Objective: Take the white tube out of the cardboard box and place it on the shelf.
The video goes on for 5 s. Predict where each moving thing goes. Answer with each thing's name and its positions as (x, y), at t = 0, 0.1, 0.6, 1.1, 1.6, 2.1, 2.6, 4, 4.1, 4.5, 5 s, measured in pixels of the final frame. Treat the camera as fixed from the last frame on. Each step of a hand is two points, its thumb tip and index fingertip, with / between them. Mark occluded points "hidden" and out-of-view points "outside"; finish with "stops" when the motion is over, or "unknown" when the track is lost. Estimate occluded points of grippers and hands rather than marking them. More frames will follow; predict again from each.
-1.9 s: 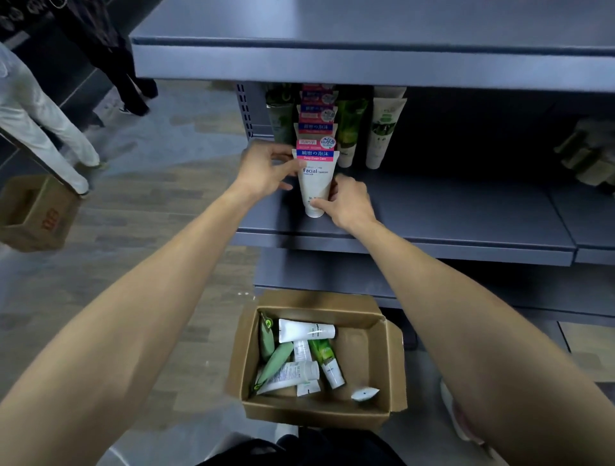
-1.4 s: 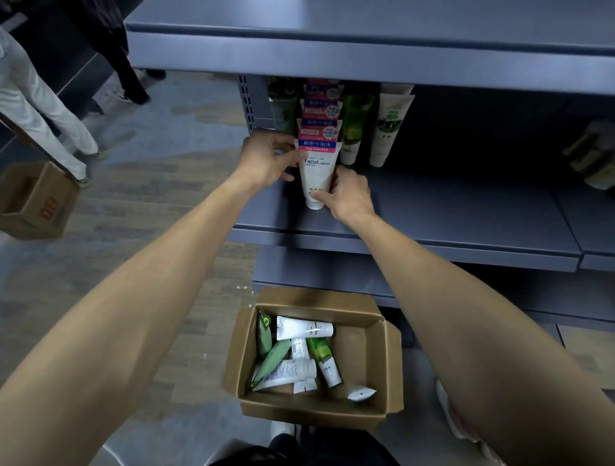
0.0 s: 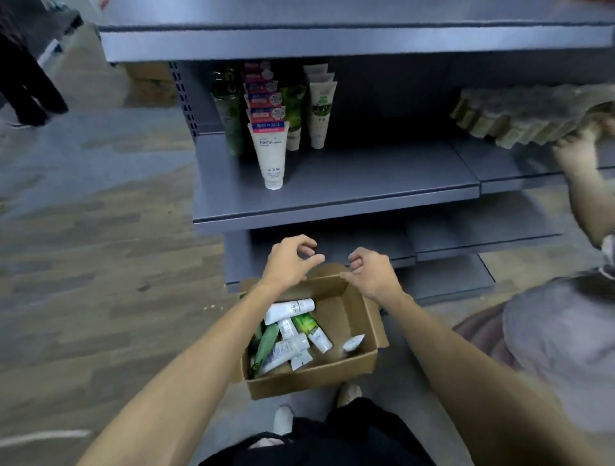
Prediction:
white tube with green print: (353, 344) (353, 344) (353, 344) (355, 342) (348, 322) (327, 247) (318, 199) (328, 143) (327, 140) (322, 130) (318, 127)
left hand: (323, 256)/(317, 246) (336, 268)/(328, 259) (357, 329)/(350, 325) (353, 347)/(350, 340) (345, 315)/(344, 314) (325, 237)/(328, 233) (320, 193)/(314, 181) (334, 135)/(325, 137) (332, 130)/(322, 135) (325, 121)/(315, 120) (322, 118)/(314, 117)
right hand: (339, 275)/(349, 264) (352, 290)/(360, 279) (374, 341)/(375, 331) (381, 351)/(379, 338) (372, 342)/(370, 327) (333, 271)/(335, 258) (318, 228)/(324, 208) (329, 164)/(336, 157) (328, 160)/(334, 152) (327, 147)/(332, 139) (323, 144)/(330, 132)

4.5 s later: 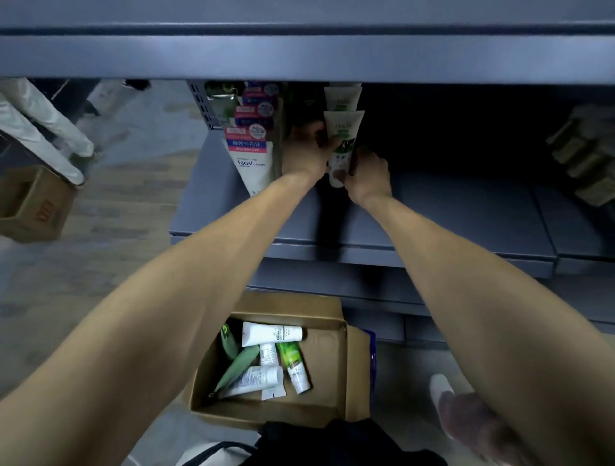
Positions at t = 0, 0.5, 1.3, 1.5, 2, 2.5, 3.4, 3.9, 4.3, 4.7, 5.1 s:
white tube with green print: (342, 144) (340, 139) (341, 134) (340, 136) (331, 150) stops
white facial cleanser tube with pink and blue label: (252, 380) (252, 380) (252, 380) (252, 380) (252, 380) (252, 380) (278, 361) (284, 342) (285, 362) (287, 335) (283, 292)
left hand: (338, 138)/(329, 134) (336, 133)/(330, 129) (338, 133)/(328, 127) (341, 145)/(324, 142) (314, 208)/(308, 199) (282, 324)/(279, 320) (282, 369)/(281, 350) (291, 354)/(281, 334) (272, 340)/(267, 310) (277, 331)/(280, 318) (274, 286)/(276, 273)
right hand: (339, 169)/(351, 158) (337, 164)/(351, 149) (333, 161)/(350, 149) (331, 181)/(350, 170) (293, 263)/(307, 257) (288, 360)/(300, 351) (297, 375)/(300, 373) (301, 335)/(291, 346) (288, 375)/(297, 354) (289, 350)/(298, 333) (278, 313)/(294, 289)

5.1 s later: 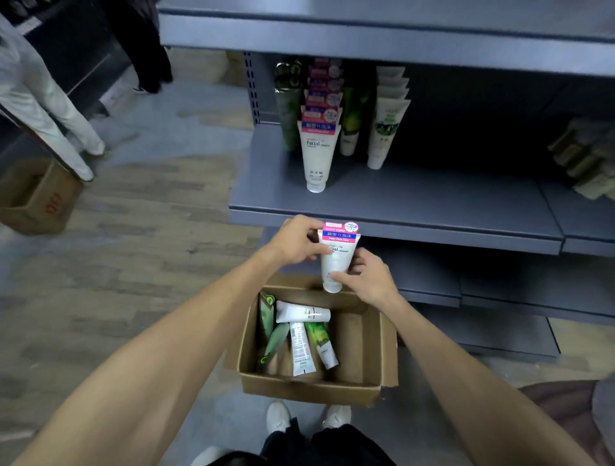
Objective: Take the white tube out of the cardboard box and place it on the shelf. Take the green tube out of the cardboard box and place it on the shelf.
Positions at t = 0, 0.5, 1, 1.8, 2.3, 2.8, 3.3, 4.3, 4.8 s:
white facial cleanser tube with pink and blue label: (336, 258) (333, 190) (315, 180) (313, 168) (312, 195) stops
left hand: (330, 251)/(330, 241) (326, 184)/(324, 168) (305, 172)/(302, 164) (307, 161)/(305, 149) (302, 205)/(288, 188) (310, 237)/(302, 231) (310, 320)/(307, 316) (286, 332)/(284, 324) (301, 317)/(302, 306)
right hand: (330, 277)/(342, 258) (326, 212)/(339, 195) (307, 200)/(322, 184) (310, 187)/(324, 173) (322, 219)/(338, 203) (320, 278)/(330, 269) (325, 352)/(335, 343) (316, 312)/(310, 306) (317, 331)/(316, 316)

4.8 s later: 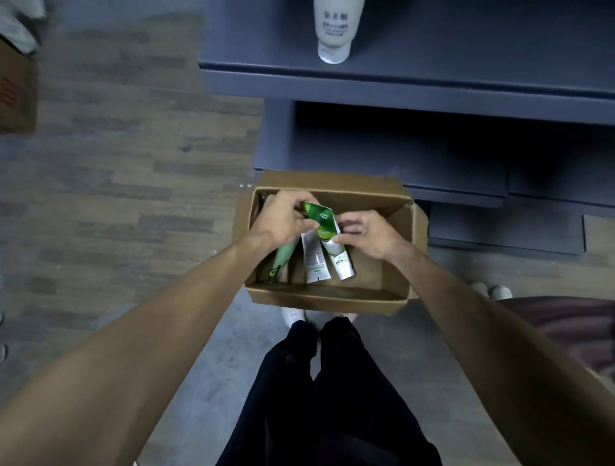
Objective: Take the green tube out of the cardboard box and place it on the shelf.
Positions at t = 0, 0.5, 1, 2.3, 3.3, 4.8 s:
bright green tube with white back and cap: (324, 225) (361, 173) (448, 35) outside outside outside
left hand: (314, 228)/(316, 214) (354, 167)/(344, 157) (423, 46)/(409, 29) outside outside outside
right hand: (334, 242)/(332, 225) (353, 204)/(364, 187) (405, 99)/(425, 82) outside outside (411, 29)/(433, 12)

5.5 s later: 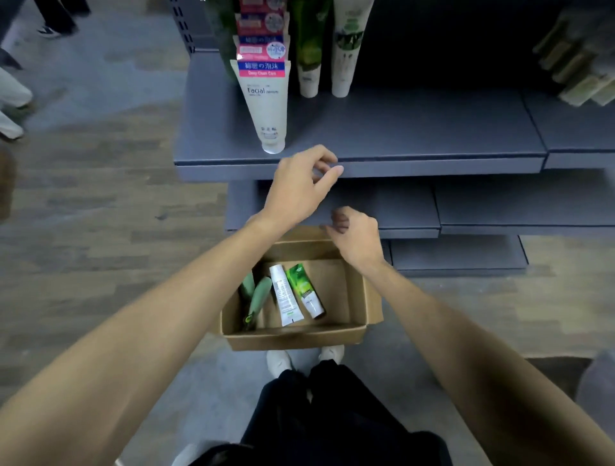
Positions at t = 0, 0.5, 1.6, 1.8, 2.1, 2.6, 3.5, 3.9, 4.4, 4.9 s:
bright green tube with white back and cap: (307, 291) (307, 291) (301, 264) (313, 232) (327, 150) (332, 117) (316, 66) (313, 61) stops
left hand: (341, 167)/(335, 165) (304, 257)/(300, 259) (293, 254)/(286, 255) (306, 221)/(305, 218) (320, 136)/(318, 130) (314, 97)/(315, 80) (301, 82)/(305, 60) (301, 79)/(306, 56) (295, 89)/(300, 68) (286, 100)/(291, 79)
right hand: (321, 228)/(329, 221) (306, 300)/(318, 298) (301, 290)/(311, 277) (310, 258)/(320, 245) (320, 179)/(330, 166) (320, 147)/(337, 138) (311, 101)/(321, 97) (309, 93)/(320, 89) (306, 91)/(317, 85) (310, 113)/(329, 99)

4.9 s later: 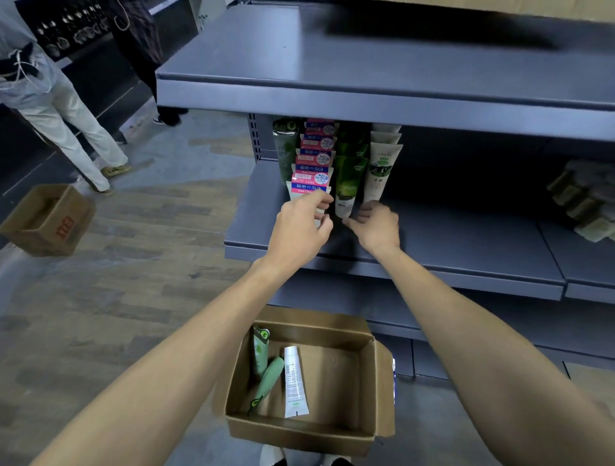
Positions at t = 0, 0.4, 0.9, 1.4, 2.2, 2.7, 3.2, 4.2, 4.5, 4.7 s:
pale green tube with dark top: (260, 351) (260, 351) (260, 351) (260, 351) (260, 345) (298, 320) (322, 279) (240, 206) (247, 197) (254, 191)
left hand: (323, 216)/(330, 201) (342, 225)/(349, 208) (315, 316)/(321, 305) (254, 353)/(258, 342) (246, 355)/(247, 338) (300, 321)/(295, 313) (324, 271)/(322, 256) (256, 215)/(253, 205) (262, 214)/(258, 204) (265, 202)/(264, 193)
right hand: (342, 220)/(359, 211) (348, 252)/(362, 243) (324, 343)/(330, 340) (285, 379)/(288, 371) (265, 361)/(269, 352) (301, 338)/(307, 324) (320, 293)/(330, 280) (253, 234)/(266, 227) (261, 226)/(268, 223) (263, 222)/(272, 216)

